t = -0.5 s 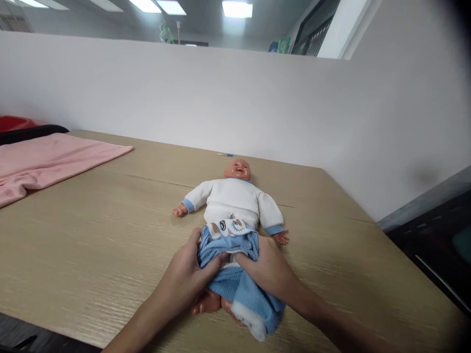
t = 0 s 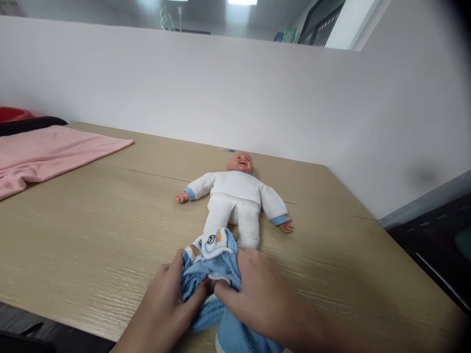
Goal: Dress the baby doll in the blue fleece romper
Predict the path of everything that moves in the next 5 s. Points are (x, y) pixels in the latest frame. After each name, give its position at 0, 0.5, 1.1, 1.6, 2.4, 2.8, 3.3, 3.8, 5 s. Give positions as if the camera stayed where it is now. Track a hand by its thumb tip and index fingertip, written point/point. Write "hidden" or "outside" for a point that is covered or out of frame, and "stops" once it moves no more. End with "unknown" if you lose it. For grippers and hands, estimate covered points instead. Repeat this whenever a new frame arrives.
blue fleece romper: (217, 279) (214, 287) (219, 285) (221, 286) (231, 262) (238, 259) (237, 262) (244, 265) (251, 253)
left hand: (208, 274)/(202, 265) (200, 288)/(203, 281) (202, 281)/(201, 256) (208, 287)/(200, 245) (203, 245)/(210, 239) (201, 237)/(206, 237) (205, 207)/(205, 220) (238, 216)/(238, 206) (256, 249)/(251, 249)
right hand: (220, 276)/(217, 269) (225, 289)/(217, 262) (221, 282)/(215, 253) (227, 292)/(215, 256) (224, 262)/(220, 241) (244, 254)/(235, 227) (261, 252)/(253, 244) (263, 241)/(265, 242) (283, 270)/(249, 253)

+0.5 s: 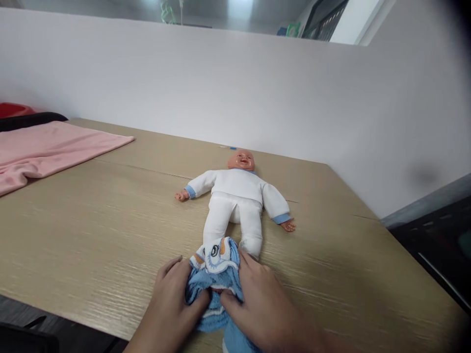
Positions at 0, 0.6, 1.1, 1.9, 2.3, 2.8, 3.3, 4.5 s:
blue fleece romper: (216, 284) (220, 283) (223, 283) (233, 260) (240, 257) (239, 260) (246, 263) (253, 251)
left hand: (202, 285)/(205, 278) (204, 278)/(203, 254) (209, 284)/(202, 243) (205, 243)/(212, 237) (203, 235)/(208, 235) (208, 205)/(207, 218) (241, 214)/(241, 204) (259, 247)/(253, 247)
right hand: (226, 287)/(218, 259) (223, 279)/(217, 250) (228, 290)/(217, 254) (226, 260)/(222, 239) (246, 252)/(237, 225) (264, 251)/(255, 243) (266, 240)/(267, 240) (286, 269)/(251, 251)

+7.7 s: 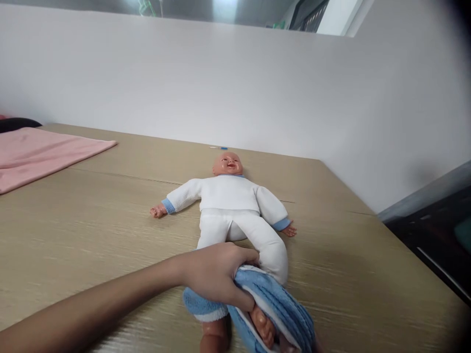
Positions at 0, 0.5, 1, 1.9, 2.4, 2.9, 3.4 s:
blue fleece romper: (258, 299) (253, 286) (245, 290) (231, 253) (230, 256) (228, 249) (229, 250)
left hand: (253, 318)/(258, 288) (247, 301)/(237, 279) (227, 296)/(227, 257) (205, 210)/(201, 219) (202, 215)/(201, 222) (210, 201)/(212, 207) (205, 209)/(207, 215)

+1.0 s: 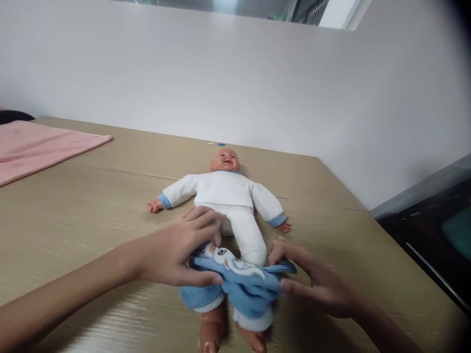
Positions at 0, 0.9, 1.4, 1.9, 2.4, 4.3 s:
blue fleece romper: (237, 281) (225, 247) (224, 250) (221, 243) stops
left hand: (219, 287)/(220, 251) (200, 206)/(197, 214) (197, 210)/(196, 217) (204, 197)/(207, 202) (201, 204)/(203, 210) (198, 205)/(199, 211)
right hand: (275, 285)/(276, 275) (252, 206)/(253, 208) (252, 211)/(250, 215) (240, 208)/(243, 209) (254, 204)/(250, 209) unknown

